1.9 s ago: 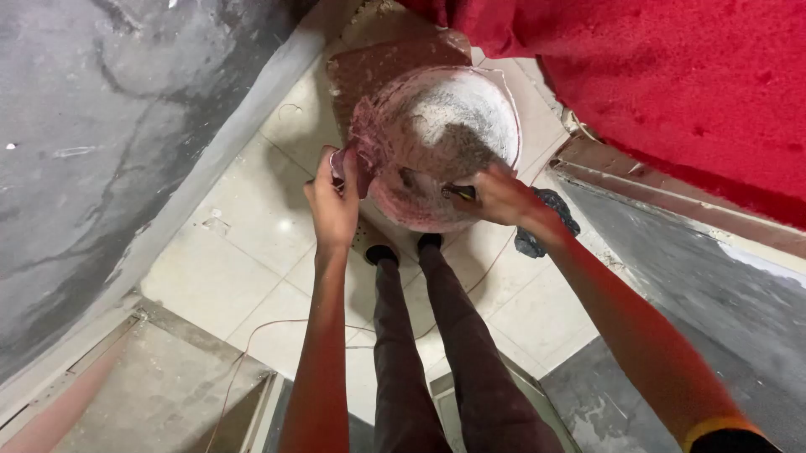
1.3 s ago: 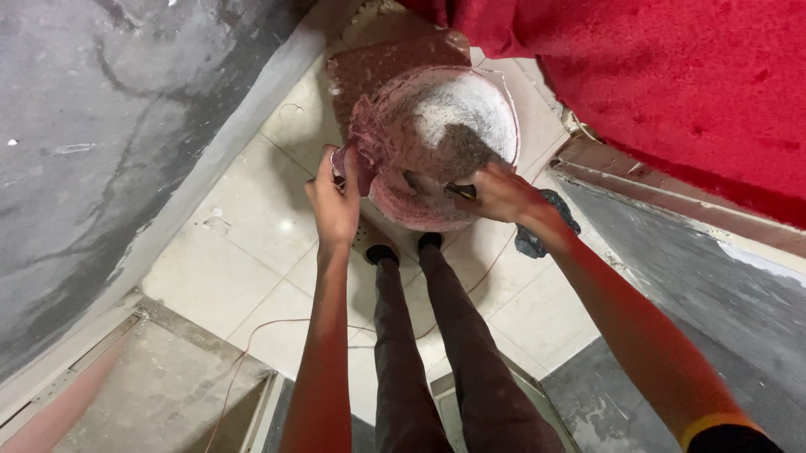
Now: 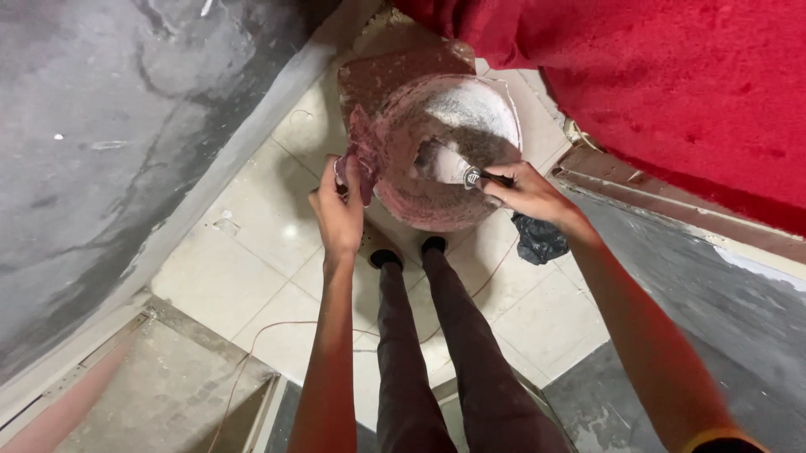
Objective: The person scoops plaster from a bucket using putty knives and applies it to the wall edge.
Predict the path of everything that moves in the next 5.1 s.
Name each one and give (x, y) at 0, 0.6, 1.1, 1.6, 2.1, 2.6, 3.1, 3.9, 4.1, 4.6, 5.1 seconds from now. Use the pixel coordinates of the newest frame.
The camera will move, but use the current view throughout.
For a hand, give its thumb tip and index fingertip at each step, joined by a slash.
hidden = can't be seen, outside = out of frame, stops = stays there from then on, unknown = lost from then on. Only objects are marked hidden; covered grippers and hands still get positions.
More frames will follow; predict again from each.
metal putty knife with black and yellow handle: (467, 174) (564, 85) hidden hidden hidden hidden hidden hidden hidden hidden hidden
maroon plastic scraper: (360, 157) (424, 33) hidden hidden hidden hidden hidden hidden hidden hidden hidden
left hand: (352, 160)/(354, 170) (398, 44)/(390, 53) unknown
right hand: (484, 188)/(476, 185) (601, 150)/(549, 124) unknown

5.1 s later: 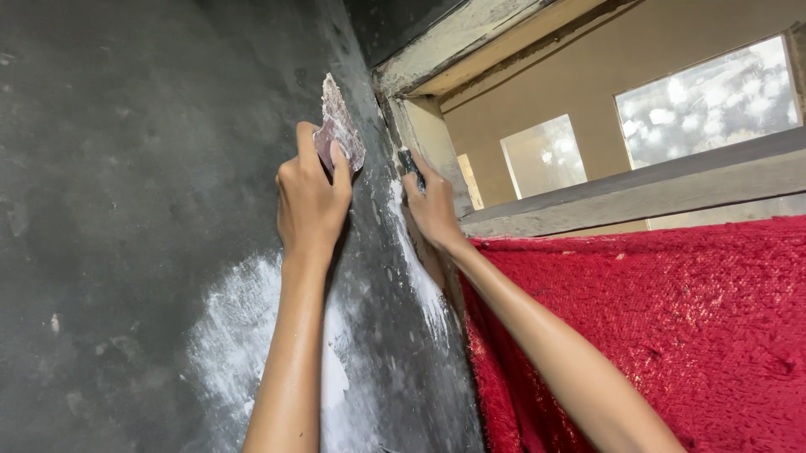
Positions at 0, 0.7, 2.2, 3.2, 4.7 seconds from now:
metal putty knife with black and yellow handle: (402, 148) (413, 158) (352, 139) (397, 249) outside
maroon plastic scraper: (338, 130) (337, 128) (304, 118) (281, 190) outside
left hand: (335, 142)/(316, 131) (334, 143)/(312, 124) (309, 137)/(279, 117) (270, 203)/(252, 219) outside
right hand: (410, 180)/(413, 149) (425, 186)/(423, 158) (363, 169)/(363, 136) (400, 297)/(418, 241) outside

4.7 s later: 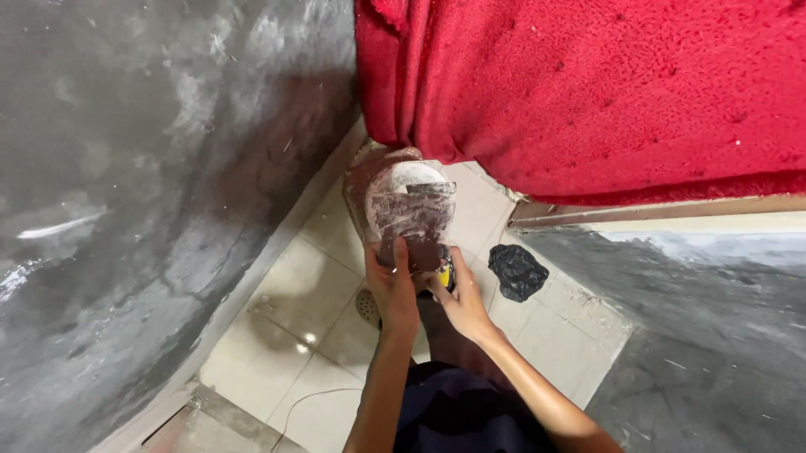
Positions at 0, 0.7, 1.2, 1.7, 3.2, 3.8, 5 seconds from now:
metal putty knife with black and yellow handle: (443, 252) (458, 225) (439, 185) (470, 242) (463, 215) (459, 215) (544, 72)
maroon plastic scraper: (411, 230) (416, 243) (425, 226) (404, 207) (401, 195) (405, 186) (400, 23)
left hand: (397, 240)/(392, 234) (409, 254)/(403, 258) (417, 243)/(412, 240) (394, 225)/(385, 222) (394, 215)/(384, 207) (398, 211)/(393, 199) (372, 80)/(342, 43)
right hand: (430, 277)/(436, 250) (438, 251)/(451, 226) (431, 269)/(442, 237) (457, 268)/(469, 256) (458, 236)/(458, 235) (456, 237)/(454, 237) (558, 142)/(527, 101)

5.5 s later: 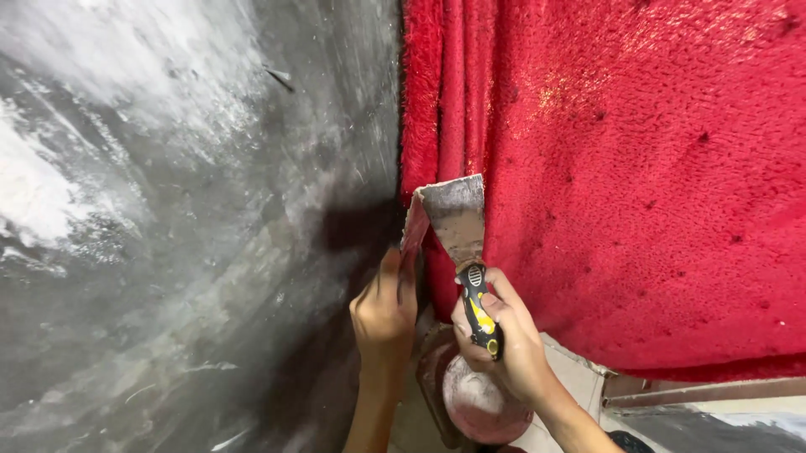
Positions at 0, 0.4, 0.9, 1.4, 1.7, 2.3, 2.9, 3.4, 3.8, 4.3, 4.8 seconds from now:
metal putty knife with black and yellow handle: (469, 263) (484, 248) (448, 243) (446, 119) outside outside outside outside outside outside outside
maroon plastic scraper: (412, 233) (397, 202) (402, 206) (323, 86) outside outside outside outside outside outside outside
left hand: (405, 264)/(399, 252) (394, 234)/(382, 223) (403, 237)/(396, 224) (324, 132)/(304, 117) outside outside outside outside outside outside outside
right hand: (486, 295)/(468, 287) (498, 284)/(479, 271) (460, 275)/(445, 271) (466, 158)/(441, 146) outside outside outside outside outside outside outside

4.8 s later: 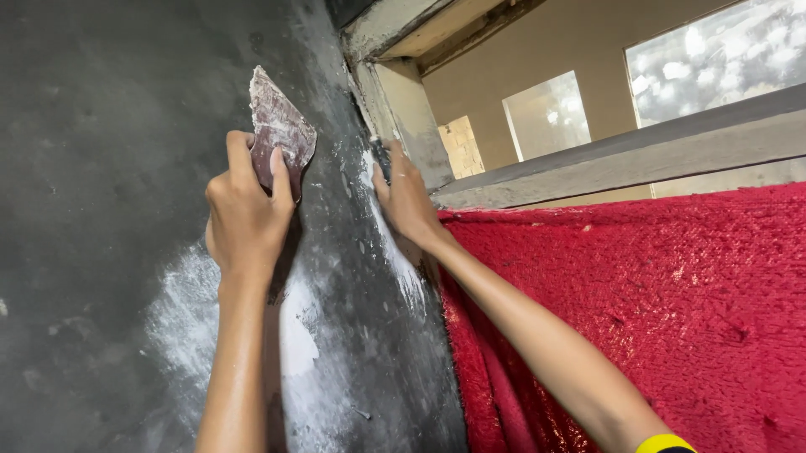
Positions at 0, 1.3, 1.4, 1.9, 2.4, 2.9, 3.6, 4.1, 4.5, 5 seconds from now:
metal putty knife with black and yellow handle: (374, 138) (400, 161) (415, 184) (504, 446) outside outside outside outside outside outside
maroon plastic scraper: (280, 130) (256, 154) (280, 178) outside outside outside outside outside outside outside
left hand: (277, 152)/(254, 145) (252, 162)/(228, 156) (279, 190)/(258, 189) outside outside outside outside outside outside outside
right hand: (376, 163)/(387, 140) (412, 190)/(409, 183) (428, 216)/(426, 211) outside outside outside outside outside outside outside

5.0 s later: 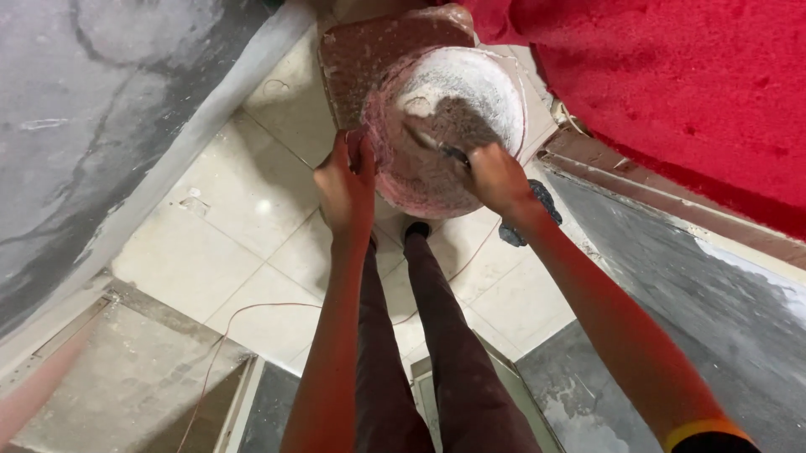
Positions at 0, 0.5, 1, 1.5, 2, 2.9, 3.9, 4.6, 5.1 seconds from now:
metal putty knife with black and yellow handle: (441, 147) (435, 158) (445, 128) (433, 146) (436, 130) (419, 158) (437, 168) (437, 163) (447, 157)
left hand: (365, 139)/(360, 137) (365, 140)/(358, 140) (363, 139)/(353, 147) (360, 143)/(343, 126) (355, 128)/(343, 110) (350, 136)/(343, 126) (348, 126)/(342, 120) (334, 143)/(337, 142) (333, 142)/(334, 137)
right hand: (454, 164)/(459, 159) (445, 172)/(452, 168) (452, 148)/(464, 139) (437, 159)/(448, 154) (450, 144)/(459, 140) (426, 163)/(432, 156) (461, 186)/(441, 160) (451, 178)/(443, 163) (458, 169)/(454, 155)

